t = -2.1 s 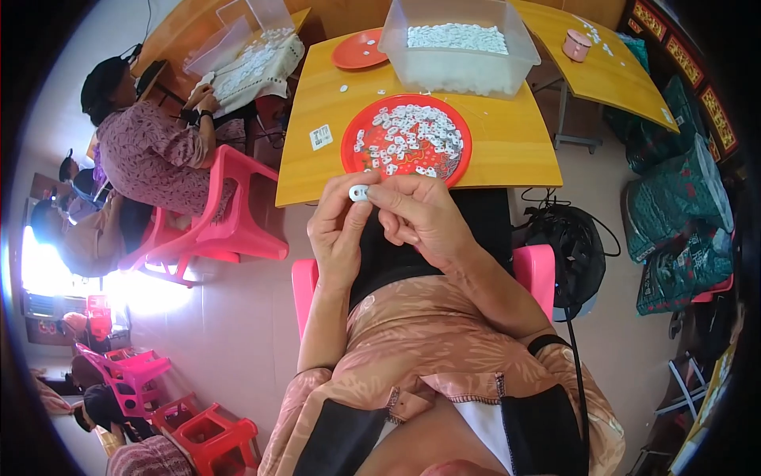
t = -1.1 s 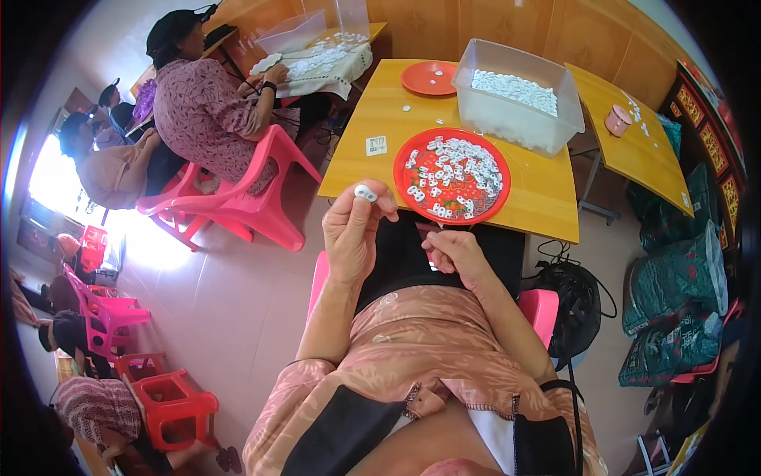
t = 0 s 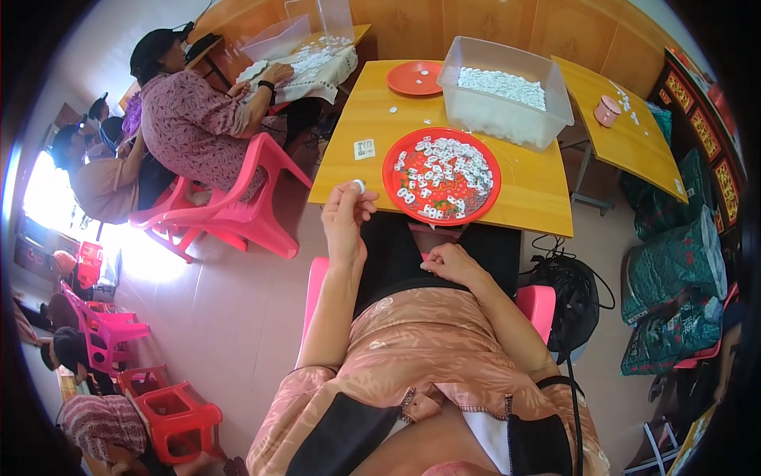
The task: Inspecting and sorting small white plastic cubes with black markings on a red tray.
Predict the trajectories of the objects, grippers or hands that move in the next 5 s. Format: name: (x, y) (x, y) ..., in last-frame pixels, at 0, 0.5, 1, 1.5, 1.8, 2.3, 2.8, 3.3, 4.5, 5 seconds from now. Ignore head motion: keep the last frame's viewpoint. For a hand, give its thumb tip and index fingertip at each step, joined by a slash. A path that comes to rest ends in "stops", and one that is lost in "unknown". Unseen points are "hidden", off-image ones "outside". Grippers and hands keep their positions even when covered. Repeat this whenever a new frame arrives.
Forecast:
white plastic piece with black markings: (358, 186) (423, 82) stops
small white plastic piece: (427, 120) (427, 120) (427, 120) (427, 120) (426, 124) (408, 115) (435, 127) hidden hidden hidden
left hand: (355, 193)/(361, 195) (407, 106)/(410, 109) (390, 122)/(394, 122) (420, 129)/(425, 126) (425, 135)/(428, 133) (416, 125)/(414, 124) (443, 139)/(440, 126) (465, 191)/(466, 184) (425, 145)/(423, 138) (406, 117)/(404, 114)
right hand: (427, 278)/(434, 276) (431, 286)/(439, 282) (437, 283)/(446, 277) (435, 285)/(445, 282) (436, 285)/(445, 281) (438, 286)/(446, 280) (437, 283)/(448, 279) (437, 282)/(447, 278) (440, 283)/(448, 279) (451, 268)/(453, 271)

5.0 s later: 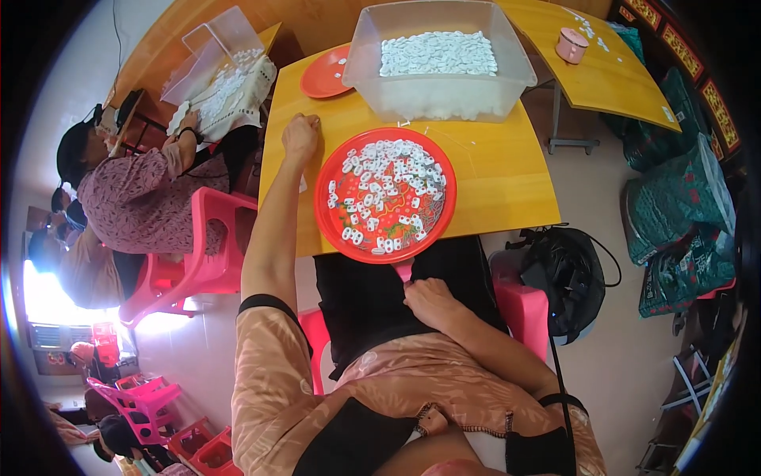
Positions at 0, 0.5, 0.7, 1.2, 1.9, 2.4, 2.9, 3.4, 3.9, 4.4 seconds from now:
white plastic piece with black markings: (316, 137) (328, 136) (334, 224) (308, 332) (311, 332) (323, 327) (321, 329) (316, 334) (297, 327) (282, 327)
left hand: (320, 132)/(318, 127) (323, 152)/(326, 140) (335, 235)/(326, 198) (311, 320)/(333, 283) (332, 327)/(329, 297) (336, 323)/(338, 297) (320, 326)/(346, 301) (343, 327)/(325, 300) (302, 326)/(317, 306) (287, 328)/(303, 305)
right hand: (414, 306)/(418, 306) (403, 308)/(409, 305) (388, 304)/(389, 298) (333, 331)/(327, 314) (340, 322)/(332, 324) (344, 327)/(342, 325) (340, 327)/(341, 331) (337, 327)/(336, 342) (374, 326)/(380, 329) (379, 326)/(386, 325)

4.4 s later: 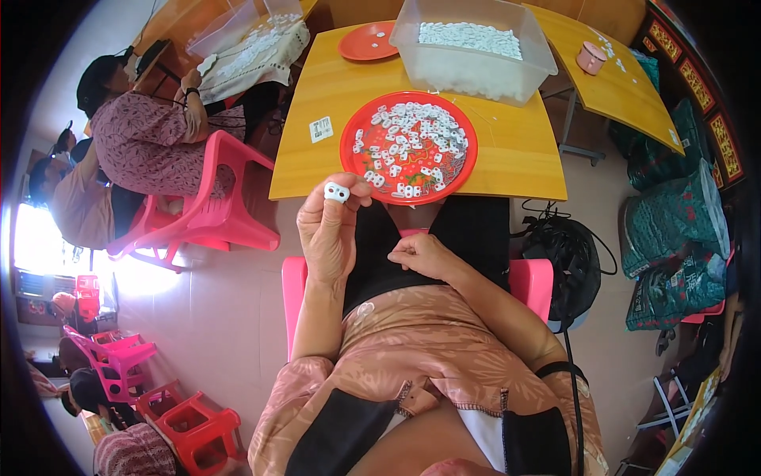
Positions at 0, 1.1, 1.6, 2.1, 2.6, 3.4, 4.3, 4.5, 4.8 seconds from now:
white plastic piece with black markings: (337, 192) (337, 181) (318, 136) hidden hidden hidden hidden hidden hidden
left hand: (331, 206)/(352, 188) (337, 196)/(348, 174) (318, 149)/(326, 142) (359, 42)/(354, 45) (171, 31)/(184, 15) (490, 391)/(486, 343) (378, 431)/(368, 426) (363, 426)/(354, 421) (363, 407)/(359, 406)
right hand: (394, 266)/(399, 268) (394, 267)/(399, 267) (399, 271)/(403, 271) (403, 271)/(408, 269) (404, 274)/(411, 270) (411, 272)/(417, 268) stops

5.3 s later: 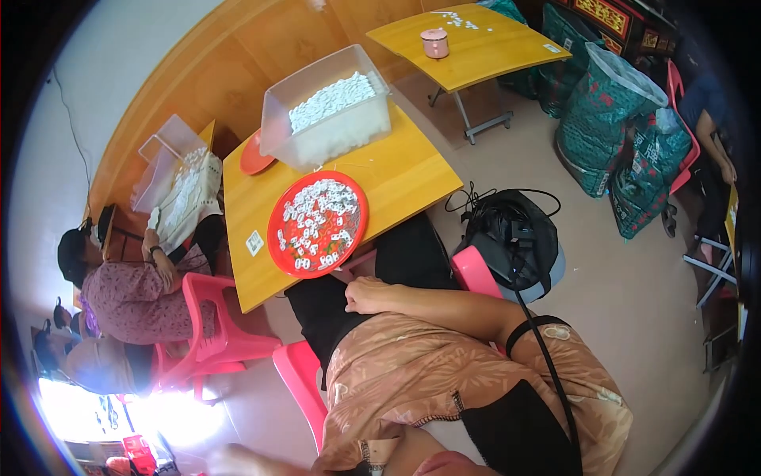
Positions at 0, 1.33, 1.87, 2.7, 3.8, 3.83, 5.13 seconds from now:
white plastic shell with two holes: hidden hidden hidden (298, 245) (272, 261) stops
left hand: (331, 357)/(327, 354) (327, 248)/(322, 247) (300, 252)/(298, 249) (298, 256)/(298, 247) (277, 269)/(266, 255) stops
right hand: (352, 320)/(358, 314) (349, 314)/(360, 307) (325, 231)/(329, 228) (306, 237)/(308, 236) (285, 262)/(280, 259) (284, 263)/(279, 258) (283, 262)/(284, 252)

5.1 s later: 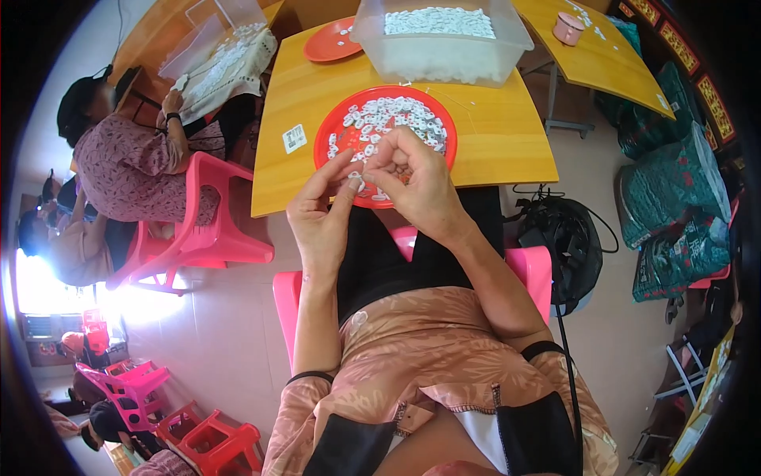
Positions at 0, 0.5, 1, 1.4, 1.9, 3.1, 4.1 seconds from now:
white plastic shell with two holes: (356, 180) (351, 180) (361, 172) (368, 175) (329, 174) (324, 180) (336, 183)
left hand: (360, 191)/(350, 163) (356, 197)/(343, 171) (365, 191)/(355, 173) (368, 191)/(365, 181) (330, 188)/(327, 177) (323, 193)/(321, 183) (335, 199)/(329, 185)
right hand: (375, 181)/(384, 169) (370, 187)/(388, 176) (381, 180)/(410, 176) (384, 184)/(409, 180) (396, 168)/(397, 162) (355, 189)/(359, 184) (361, 186)/(353, 174)

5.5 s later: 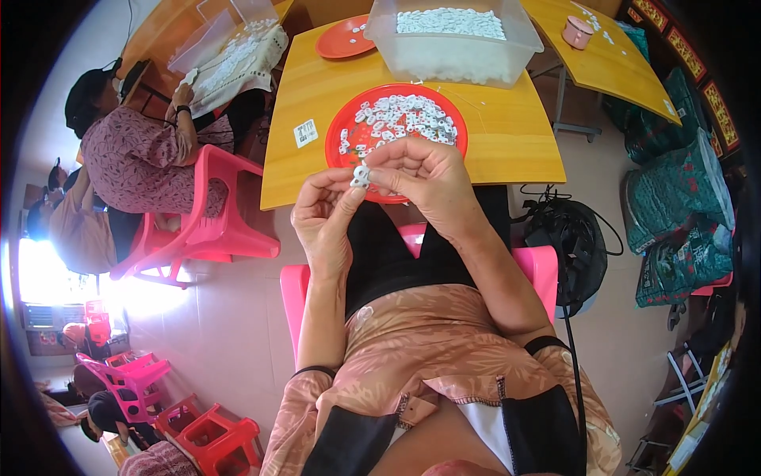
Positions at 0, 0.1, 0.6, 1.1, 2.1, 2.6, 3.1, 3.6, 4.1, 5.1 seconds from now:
left hand: (361, 199)/(346, 180) (364, 200)/(352, 173) (370, 199)/(374, 177) (356, 192)/(363, 172) (344, 196)/(365, 175) (351, 192)/(371, 177) (342, 187)/(359, 167) (348, 186)/(366, 178) outside/(631, 401) (431, 223)/(433, 220)
right hand: (377, 182)/(370, 171) (377, 184)/(376, 171) (376, 191)/(407, 179) (367, 185)/(366, 205) (360, 206)/(378, 189) (367, 202)/(378, 187) (366, 186)/(369, 182) (412, 118)/(411, 131) (463, 103)/(451, 123) (420, 160)/(427, 156)

